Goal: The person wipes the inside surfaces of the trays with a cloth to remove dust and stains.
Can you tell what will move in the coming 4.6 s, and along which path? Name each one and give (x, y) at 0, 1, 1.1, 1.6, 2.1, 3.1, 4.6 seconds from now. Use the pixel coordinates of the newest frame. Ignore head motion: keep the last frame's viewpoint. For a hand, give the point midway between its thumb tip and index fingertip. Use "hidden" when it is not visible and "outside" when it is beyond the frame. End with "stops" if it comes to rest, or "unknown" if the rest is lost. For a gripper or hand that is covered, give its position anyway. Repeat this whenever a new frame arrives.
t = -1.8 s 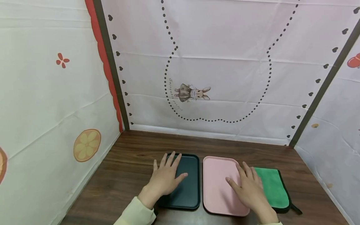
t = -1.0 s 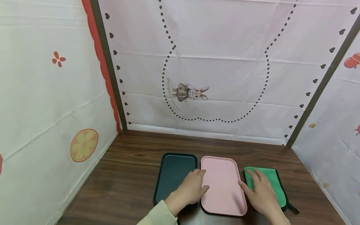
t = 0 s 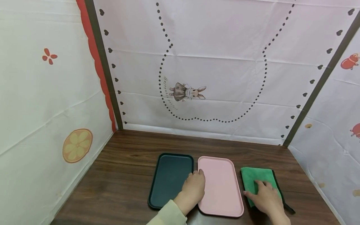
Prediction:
green cloth with black trim: (261, 186) (260, 185) (260, 185) (260, 184) (259, 176) (251, 168) (241, 159)
left hand: (193, 177) (193, 174) (193, 172) (191, 171) (191, 167) stops
right hand: (242, 185) (241, 184) (241, 184) (243, 180) (251, 175) (253, 159) (245, 152)

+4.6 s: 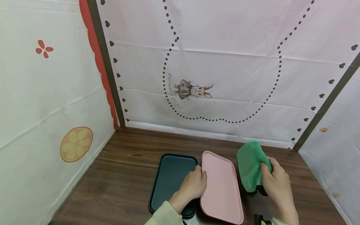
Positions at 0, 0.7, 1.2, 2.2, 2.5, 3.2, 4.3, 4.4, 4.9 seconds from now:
green cloth with black trim: (252, 166) (225, 166) (220, 170) (218, 167) (217, 168) (219, 174) (216, 181) (216, 182) (216, 185)
right hand: (255, 157) (219, 159) (207, 168) (205, 172) (205, 172) (209, 178) (212, 192) (211, 193) (212, 196)

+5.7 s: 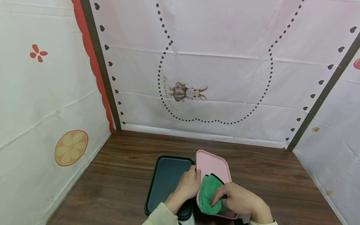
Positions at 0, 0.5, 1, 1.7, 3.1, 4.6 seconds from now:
green cloth with black trim: (212, 194) (220, 197) (226, 196) (227, 183) (225, 173) (222, 157)
left hand: (191, 167) (192, 167) (192, 167) (192, 167) (193, 166) (198, 165)
right hand: (211, 202) (219, 201) (224, 198) (221, 186) (216, 175) (211, 159)

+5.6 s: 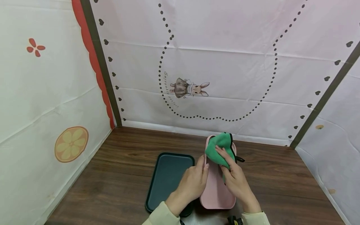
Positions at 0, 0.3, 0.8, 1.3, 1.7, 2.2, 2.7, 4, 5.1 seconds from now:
green cloth with black trim: (220, 151) (218, 152) (216, 156) (217, 162) (217, 166) (219, 170) (218, 169) (217, 183) (222, 185)
right hand: (211, 155) (210, 157) (209, 161) (212, 162) (211, 166) (213, 162) (210, 166) (209, 181) (216, 181)

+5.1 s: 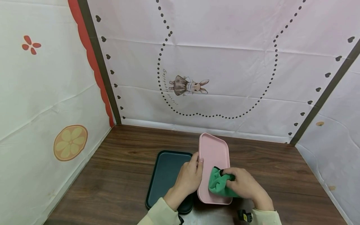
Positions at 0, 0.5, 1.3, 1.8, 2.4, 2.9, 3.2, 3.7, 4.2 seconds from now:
green cloth with black trim: (222, 183) (226, 178) (230, 165) (230, 159) (226, 155) (219, 154) (218, 156) (219, 166) (221, 175)
right hand: (216, 179) (220, 172) (230, 157) (227, 156) (221, 153) (214, 154) (212, 155) (212, 162) (212, 170)

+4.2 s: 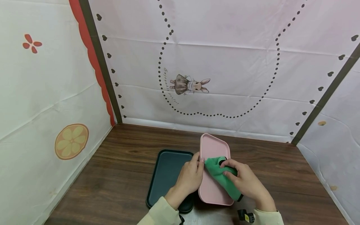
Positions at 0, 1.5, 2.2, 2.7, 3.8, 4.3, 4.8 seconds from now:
pink tray: (215, 170) (215, 169) (215, 169) (214, 170) (220, 183) stops
green cloth with black trim: (222, 174) (220, 187) (227, 187) (231, 180) (232, 169) (226, 164) (222, 162)
left hand: (196, 154) (195, 154) (194, 154) (194, 155) (200, 163) stops
right hand: (213, 169) (217, 190) (226, 188) (228, 178) (225, 162) (217, 160) (214, 160)

